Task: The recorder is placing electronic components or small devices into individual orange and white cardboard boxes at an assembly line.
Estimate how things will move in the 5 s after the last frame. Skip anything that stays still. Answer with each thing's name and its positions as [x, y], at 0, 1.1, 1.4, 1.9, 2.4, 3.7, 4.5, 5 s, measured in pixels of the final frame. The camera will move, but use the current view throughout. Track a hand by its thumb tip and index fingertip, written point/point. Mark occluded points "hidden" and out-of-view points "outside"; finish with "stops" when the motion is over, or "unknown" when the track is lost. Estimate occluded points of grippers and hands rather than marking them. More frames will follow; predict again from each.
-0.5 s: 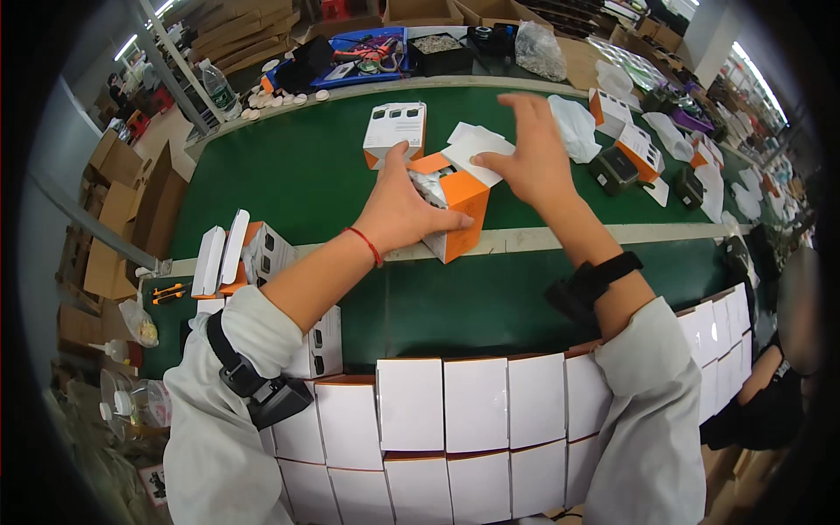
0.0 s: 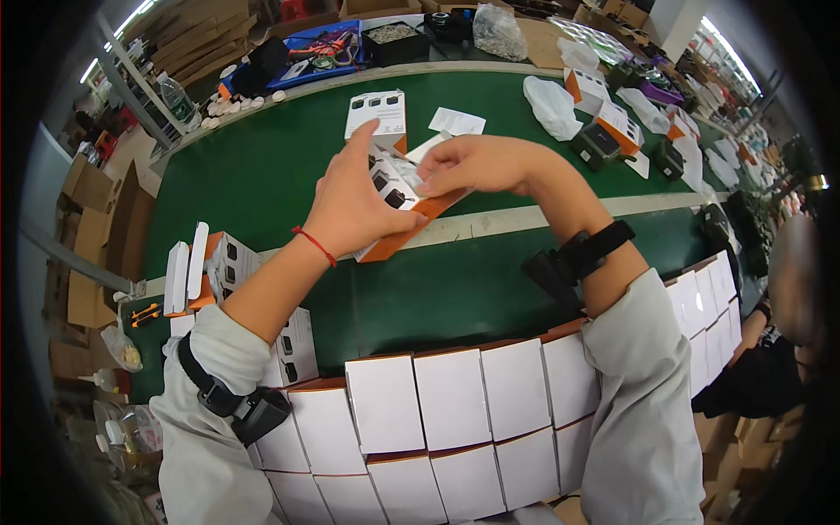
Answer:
orange and white cardboard box: [400, 199] [412, 190] [415, 188] [405, 178] [352, 150] [498, 123] stops
orange and white cardboard box: [226, 266] [226, 266] [226, 266] [226, 266] [226, 266] [386, 181] [380, 174] [387, 178]
white plastic wrapping bag: [415, 175] [508, 141] [529, 144] [484, 126] [437, 102] [493, 92] stops
white plastic wrapping bag: hidden hidden hidden hidden hidden [382, 147] [391, 165] [411, 173]
left hand: [414, 219]/[367, 123] [382, 238]/[365, 159] [387, 237]/[369, 158] [381, 226]/[362, 144] [351, 184]/[328, 111] [391, 215]/[341, 163] [363, 221]/[340, 147] [378, 221]/[356, 141]
right hand: [419, 190]/[430, 183] [477, 181]/[495, 153] [503, 140]/[512, 129] [482, 98]/[484, 97] [436, 119]/[451, 103] [421, 151]/[427, 138] [423, 144]/[430, 141] [405, 177]/[418, 180]

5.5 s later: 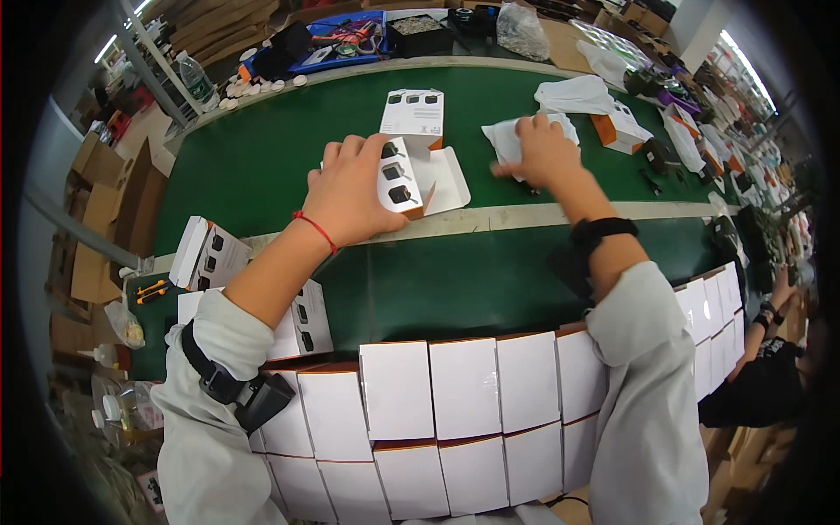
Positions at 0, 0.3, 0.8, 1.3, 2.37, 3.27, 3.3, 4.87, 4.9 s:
orange and white cardboard box: [413, 179] [414, 165] [363, 120] [347, 121] stops
orange and white cardboard box: [303, 322] [303, 322] [303, 322] [294, 305] [481, 240] [375, 193] [377, 185] [386, 168] [386, 169]
white plastic wrapping bag: [525, 139] [482, 69] [494, 57] [548, 84] stops
left hand: [393, 222]/[380, 141] [402, 210]/[387, 127] [370, 162]/[347, 83] [295, 342]/[291, 238] [407, 221]/[404, 188] [400, 236]/[373, 146] [398, 230]/[370, 141] [371, 209]/[352, 137] [374, 210]/[356, 137]
right hand: [515, 147]/[522, 120] [496, 93]/[507, 77] [479, 105]/[506, 82] [441, 150]/[448, 102] [426, 236]/[439, 199] [365, 162]/[386, 147] [372, 159]/[389, 144] [523, 139]/[529, 139] [526, 134]/[534, 129]

